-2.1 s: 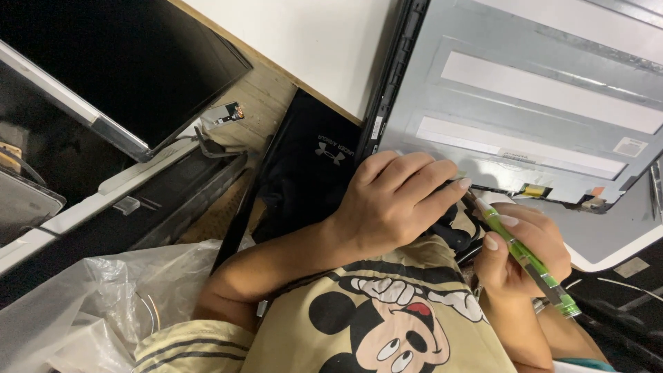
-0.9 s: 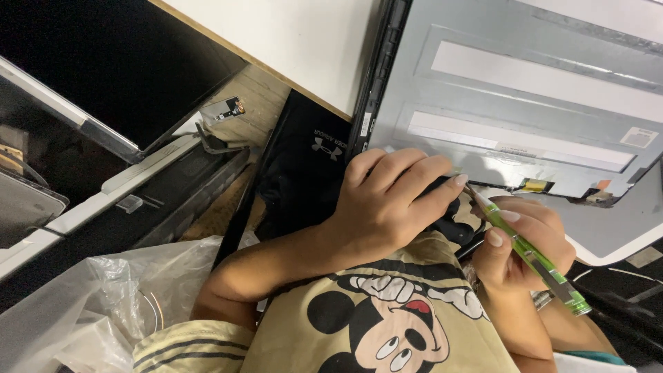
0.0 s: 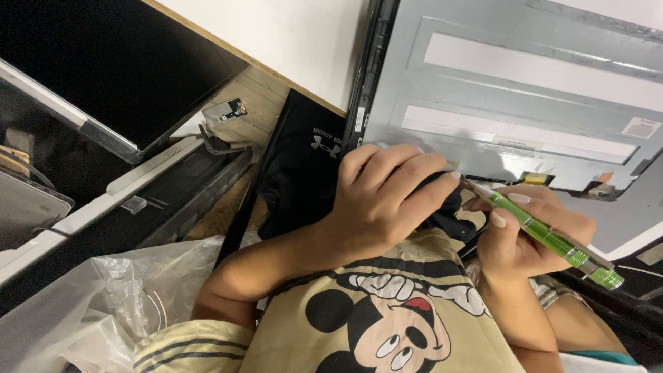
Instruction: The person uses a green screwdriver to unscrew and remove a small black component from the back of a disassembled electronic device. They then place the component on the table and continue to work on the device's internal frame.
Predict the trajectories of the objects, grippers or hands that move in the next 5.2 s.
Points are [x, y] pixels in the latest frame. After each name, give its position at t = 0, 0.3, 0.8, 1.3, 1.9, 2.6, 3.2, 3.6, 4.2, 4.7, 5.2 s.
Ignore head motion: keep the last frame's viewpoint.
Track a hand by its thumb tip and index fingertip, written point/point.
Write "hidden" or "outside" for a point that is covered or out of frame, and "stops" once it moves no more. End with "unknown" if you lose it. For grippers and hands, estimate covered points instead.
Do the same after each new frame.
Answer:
green precision screwdriver: [541, 232] [542, 232] [544, 230] [540, 236] [541, 233] [547, 231] [538, 238] [524, 259] [545, 236] [537, 237] [554, 228]
tablet display assembly with metal back: [516, 83] [518, 83] [518, 83] [515, 84] [516, 84] [521, 79] [529, 78] [524, 78] [514, 81] stops
left hand: [444, 171]/[452, 178] [444, 179]/[454, 180] [444, 181]/[452, 180] [450, 182]/[455, 182] [462, 173]/[459, 183] [448, 171]/[452, 183] [449, 167]/[451, 183] [443, 163]/[449, 183] [443, 169]/[446, 184] [463, 186]/[436, 184] [442, 166]/[442, 183]
right hand: [505, 212]/[536, 205] [506, 216]/[529, 204] [507, 217]/[501, 203] [497, 212]/[530, 207] [514, 225]/[524, 208] [503, 206]/[547, 212] [495, 208]/[500, 207] [504, 254]/[472, 219] [496, 211]/[508, 207] [494, 215]/[507, 209] [508, 211]/[525, 205]

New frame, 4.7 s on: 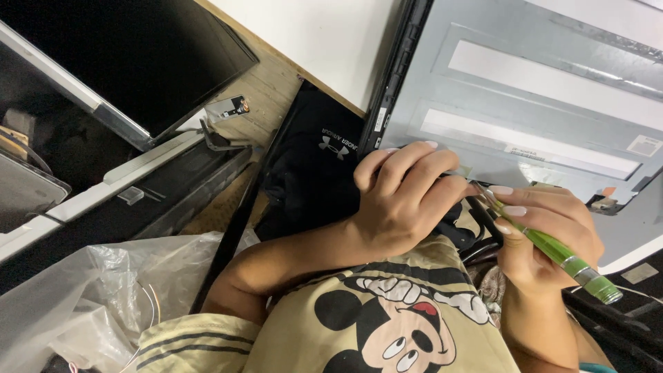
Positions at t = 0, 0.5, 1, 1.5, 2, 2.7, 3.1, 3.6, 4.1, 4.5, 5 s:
green precision screwdriver: [547, 243] [563, 235] [561, 235] [560, 244] [566, 233] [552, 245] [550, 246] [546, 245] [542, 257] [546, 248] [547, 265]
left hand: [483, 189]/[452, 187] [462, 169]/[459, 186] [461, 172]/[461, 184] [463, 173]/[460, 187] [470, 172]/[459, 186] [457, 170]/[457, 186] [458, 169]/[458, 185] [464, 179]/[466, 190] [464, 173]/[466, 185] [472, 176]/[471, 183] [466, 175]/[467, 189]
right hand: [505, 221]/[517, 215] [518, 217]/[534, 212] [510, 212]/[526, 208] [514, 221]/[528, 217] [513, 210]/[529, 204] [507, 215]/[524, 215] [500, 217]/[519, 212] [483, 213]/[506, 212] [511, 242]/[527, 239] [499, 231]/[546, 233] [522, 263]/[522, 252]

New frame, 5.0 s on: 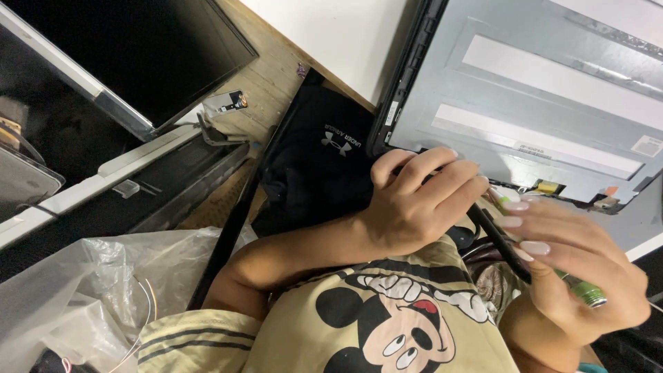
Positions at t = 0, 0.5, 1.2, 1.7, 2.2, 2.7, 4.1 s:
green precision screwdriver: [554, 261] [538, 252] [543, 250] [551, 268] [539, 250] [548, 249] [573, 286]
left hand: [476, 170]/[476, 185] [480, 174]/[480, 183] [491, 175]/[487, 179] [511, 193]/[475, 212] [499, 194]/[497, 194] [491, 184]/[495, 189] [509, 201]/[514, 195]
right hand: [529, 259]/[529, 248] [489, 236]/[539, 236] [501, 235]/[536, 234] [516, 263]/[523, 252] [496, 233]/[553, 245] [506, 247]/[561, 249] [528, 255]/[531, 249]

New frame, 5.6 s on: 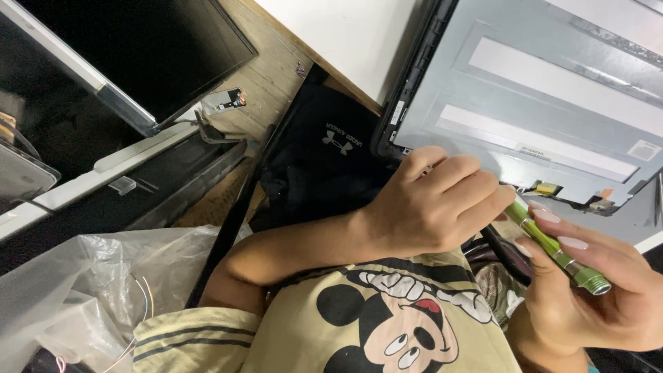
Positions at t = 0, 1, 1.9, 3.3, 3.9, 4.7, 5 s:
green precision screwdriver: [554, 248] [501, 201] [509, 208] [508, 204] [505, 201] [512, 205] [494, 199]
tablet display assembly with metal back: [549, 93] [539, 89] [535, 89] [524, 84] [528, 86] [530, 83] [524, 88]
left hand: [502, 181]/[496, 194] [469, 165]/[447, 184] [447, 204]/[433, 190] [457, 191]/[415, 199] [457, 173]/[453, 162] [459, 170]/[441, 162] [454, 177]/[449, 161]
right hand: [518, 230]/[572, 247] [539, 221]/[546, 232] [513, 226]/[531, 207] [523, 231]/[525, 198] [503, 219]/[546, 231] [526, 219]/[528, 199] [534, 218]/[518, 201]

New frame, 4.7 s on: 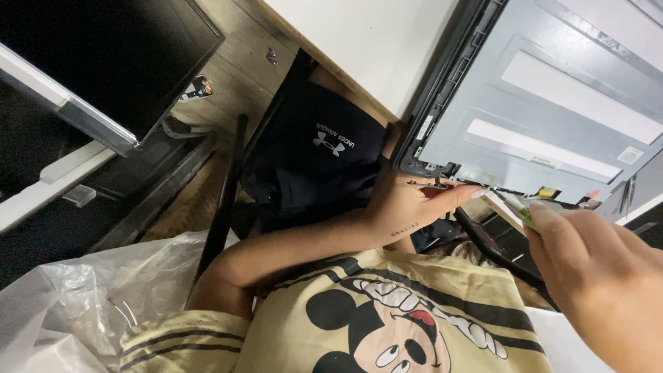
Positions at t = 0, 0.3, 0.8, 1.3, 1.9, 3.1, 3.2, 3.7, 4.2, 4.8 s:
green precision screwdriver: [522, 212] [504, 206] [507, 216] [515, 216] [537, 225] [512, 209] [512, 207] [547, 246] [590, 256] outside
tablet display assembly with metal back: [557, 102] [551, 105] [552, 115] [558, 110] [560, 97] [574, 98] [581, 97] [548, 90] [552, 94] [570, 91]
left hand: [481, 185]/[461, 175] [474, 191]/[469, 174] [474, 194]/[464, 168] [481, 191]/[467, 164] [482, 182]/[450, 186] [483, 190]/[457, 205] [482, 190]/[472, 196] [479, 191]/[469, 186] [498, 188]/[474, 215] [475, 190]/[466, 196]
right hand: [535, 226]/[538, 207] [543, 225]/[528, 209] [515, 236]/[530, 223] [533, 219]/[504, 234] [520, 241]/[539, 207] [524, 214]/[501, 229] [527, 211]/[492, 232] [563, 268]/[524, 260] [593, 270]/[582, 252] outside

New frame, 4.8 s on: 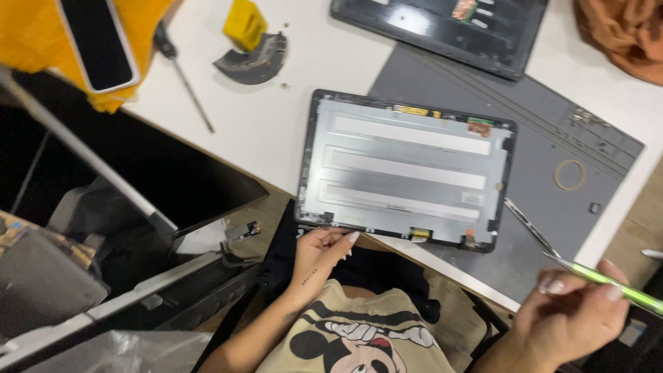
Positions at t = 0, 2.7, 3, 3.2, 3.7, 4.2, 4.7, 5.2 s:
green precision screwdriver: [611, 285] outside outside outside outside outside outside outside
tablet display assembly with metal back: [405, 170] [393, 172] [393, 172] [393, 172] [395, 174] [390, 176] stops
right hand: [611, 291]/[604, 266] outside/[660, 149] outside/[658, 150] outside outside outside/[656, 171] outside/[653, 174] outside/[662, 177]

